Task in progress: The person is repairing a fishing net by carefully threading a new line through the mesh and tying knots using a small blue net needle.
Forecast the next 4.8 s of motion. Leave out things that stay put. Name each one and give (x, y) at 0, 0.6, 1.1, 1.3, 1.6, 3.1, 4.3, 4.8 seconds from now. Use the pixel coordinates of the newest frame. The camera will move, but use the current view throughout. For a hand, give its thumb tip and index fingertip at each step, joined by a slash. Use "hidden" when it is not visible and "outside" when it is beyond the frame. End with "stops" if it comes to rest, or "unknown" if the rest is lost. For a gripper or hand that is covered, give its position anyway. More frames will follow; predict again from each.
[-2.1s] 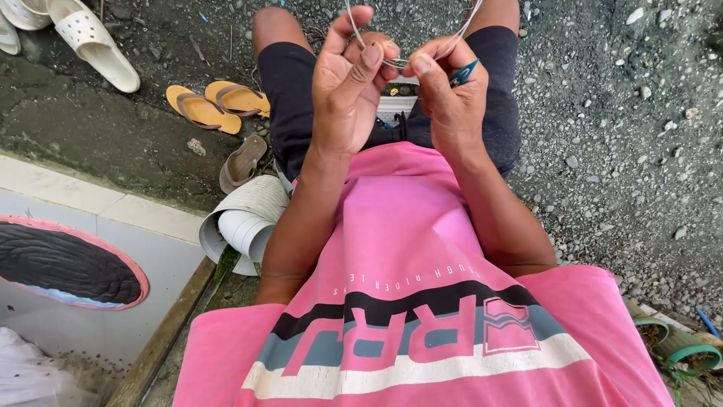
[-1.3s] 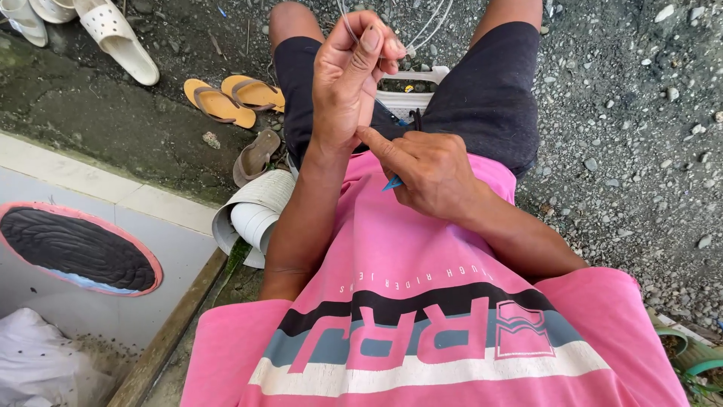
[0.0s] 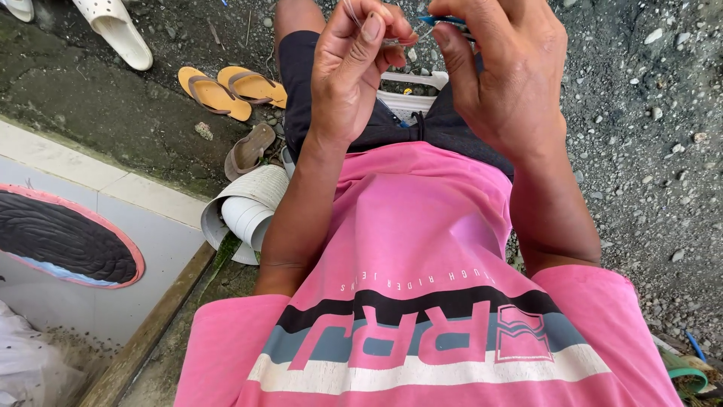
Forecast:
blue net needle: (446, 21) (443, 148) (402, 168) (396, 180) hidden (433, 134) (404, 141) (502, 10)
fishing net with white line: (401, 42) (404, 46) (406, 57) (398, 57) (406, 58) (445, 46) (420, 48) (429, 39)
left hand: (375, 23)/(387, 27) (373, 29)/(380, 34) (372, 43)/(384, 46) (388, 59)/(389, 33) (365, 36)/(392, 32) (431, 16)/(440, 13) (398, 36)/(402, 43) (398, 19)/(410, 19)
right hand: (443, 21)/(441, 11) (445, 132)/(425, 124) (423, 148)/(390, 133) (374, 191)/(375, 138) (441, 50)/(440, 27) (433, 120)/(434, 112) (401, 129)/(389, 110) outside/(451, 15)

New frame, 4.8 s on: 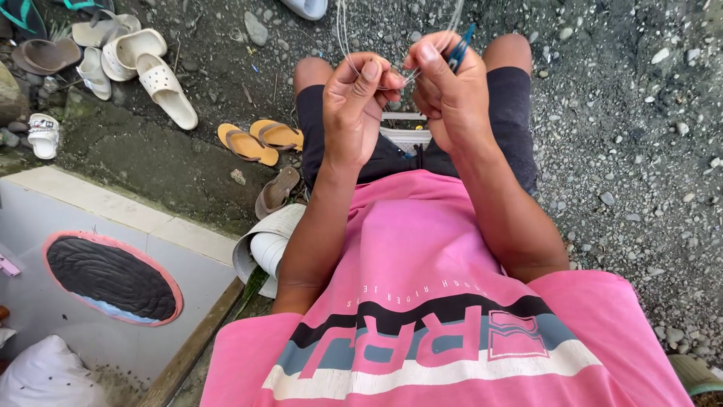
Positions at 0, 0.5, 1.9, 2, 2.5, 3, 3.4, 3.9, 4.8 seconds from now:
blue net needle: (458, 54) (510, 69) (505, 45) (497, 40) (433, 76) (425, 74) (431, 58) (397, 41) (398, 57)
fishing net with white line: (401, 81) (432, 76) (428, 70) (422, 67) (396, 57) (392, 59) (387, 60) (388, 63) (391, 69)
left hand: (373, 69)/(384, 68) (382, 44)/(372, 56) (393, 44)/(395, 25) (382, 40)/(385, 26) (357, 38)/(367, 34) (348, 40)/(358, 34) (348, 43)/(359, 38) (360, 48)/(370, 44) (368, 56)/(375, 46)
right hand: (422, 46)/(418, 62) (472, 57)/(471, 55) (476, 38)/(463, 40) (477, 39)/(460, 32) (437, 77)/(429, 64) (439, 67)/(434, 69) (443, 59)/(439, 52) (414, 40)/(410, 35) (415, 52)/(415, 52)

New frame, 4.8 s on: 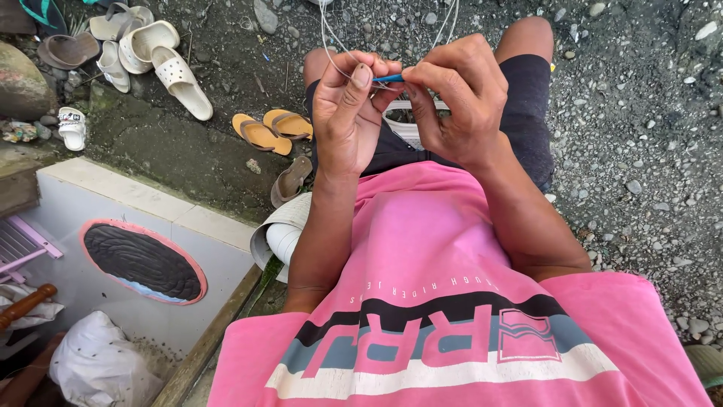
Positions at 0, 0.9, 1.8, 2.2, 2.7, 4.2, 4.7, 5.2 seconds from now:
blue net needle: (391, 79) (423, 201) (431, 106) (426, 84) (392, 123) (380, 101) (401, 86) outside
fishing net with white line: (386, 86) (360, 79) (352, 71) (364, 81) (365, 83) (375, 67) (403, 47) (407, 43)
left hand: (363, 74)/(370, 63) (332, 81)/(323, 68) (324, 69)/(318, 59) (337, 77)/(329, 68) (354, 85)/(345, 73) (376, 72)/(364, 64) (402, 57)/(389, 48) (382, 40)/(368, 30)
right hand: (409, 74)/(409, 74) (391, 244)/(396, 214) (438, 108)/(427, 101) (436, 91)/(419, 72) (385, 129)/(392, 71) (373, 96)/(392, 52) (414, 60)/(429, 51) outside

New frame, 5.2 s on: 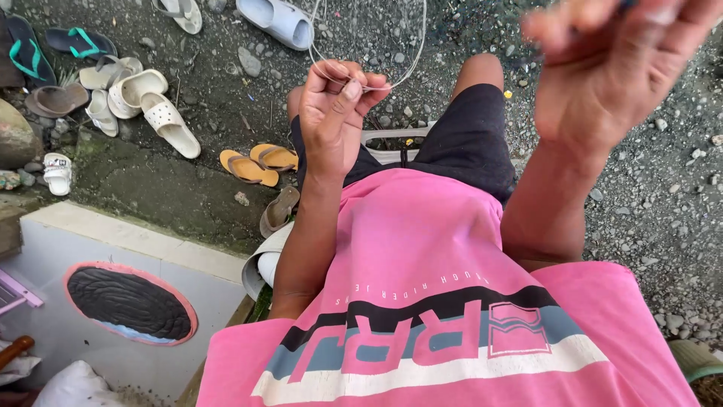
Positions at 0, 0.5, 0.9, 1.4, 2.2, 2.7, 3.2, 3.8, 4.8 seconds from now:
blue net needle: (627, 5) (427, 98) (406, 108) (358, 118) (343, 124) (342, 121) (351, 273) (352, 255) (347, 123)
fishing net with white line: (375, 88) (359, 111) (358, 117) (348, 122) (341, 129) (342, 130) (342, 121) (327, 115) (337, 127)
left hand: (355, 86)/(343, 79) (328, 103)/(322, 95) (328, 109)/(323, 100) (342, 115)/(334, 109) (328, 122)/(323, 114) (328, 124)/(322, 115) (318, 120)/(320, 114) (334, 134)/(309, 120) (334, 131)/(331, 110)
right hand: outside (420, 107)/(418, 83) (407, 111)/(406, 97) (371, 120)/(359, 104) (350, 121)/(354, 112) (347, 117)/(353, 108) (344, 296)/(333, 302) (344, 296)/(327, 308) (353, 108)/(350, 113)

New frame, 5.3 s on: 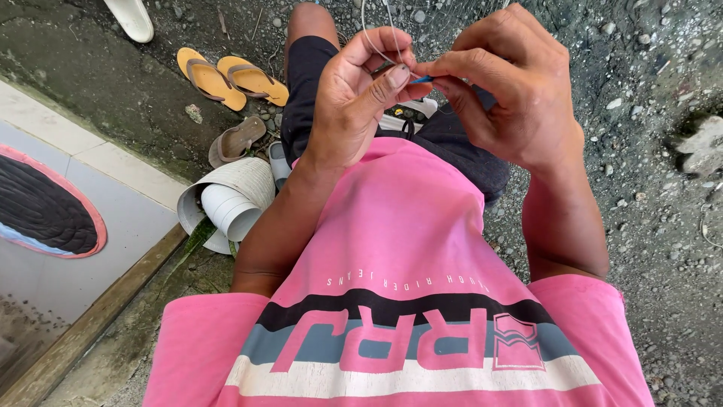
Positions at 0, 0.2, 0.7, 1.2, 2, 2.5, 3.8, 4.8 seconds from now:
blue net needle: (425, 79) (407, 101) (482, 144) (468, 177) (414, 205) (488, 104) (442, 176) (465, 47)
fishing net with white line: (401, 66) (404, 62) (423, 76) (424, 89) (408, 107) (412, 96) (441, 99) (415, 74)
left hand: (403, 70)/(406, 45) (408, 71)/(411, 41) (401, 66)/(401, 47) (409, 83)/(403, 61) (388, 103)/(378, 83) (393, 88)/(390, 60) (438, 109)/(432, 87) (408, 64)/(420, 63)
right hand: (435, 72)/(425, 65) (410, 95)/(410, 83) (463, 154)/(476, 113) (442, 149)/(438, 143) (384, 203)/(372, 155) (458, 101)/(430, 103) (419, 199)/(406, 149) (406, 96)/(395, 93)

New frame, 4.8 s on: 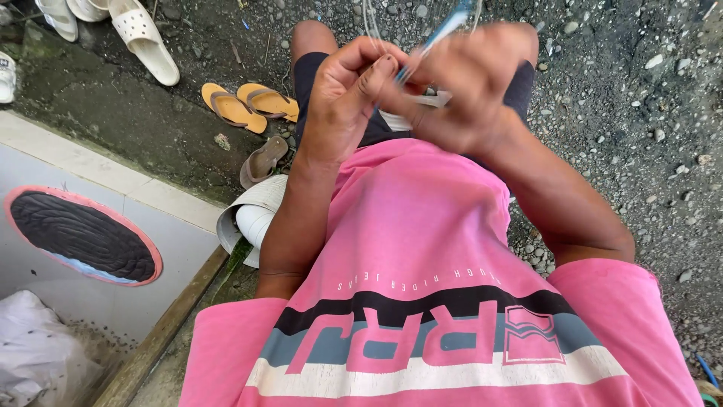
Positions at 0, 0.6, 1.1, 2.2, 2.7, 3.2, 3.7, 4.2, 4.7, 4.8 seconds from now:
blue net needle: (433, 41) (426, 182) (452, 132) (349, 235) (508, 188) (405, 100) (561, 206) (482, 147) (416, 163) (402, 166)
fishing net with white line: (395, 75) (399, 93) (377, 81) (385, 98) (388, 103) (383, 106) (386, 101) (380, 107) stops
left hand: (385, 66)/(400, 63) (382, 93)/(379, 92) (360, 93)/(346, 89) (391, 114)/(362, 94) (365, 102)/(362, 100) (369, 113)/(372, 107) (391, 109)/(369, 105) (386, 106)/(365, 108) (398, 116)/(353, 106) (381, 108)/(353, 110)
right hand: (383, 99)/(372, 97) (421, 169)/(413, 147) (431, 139)/(419, 121) (345, 282)/(334, 269) (545, 195)/(558, 180) (409, 101)/(417, 95) (537, 198)/(545, 185) (435, 141)/(425, 132) (404, 197)/(397, 142) (401, 183)/(386, 129)

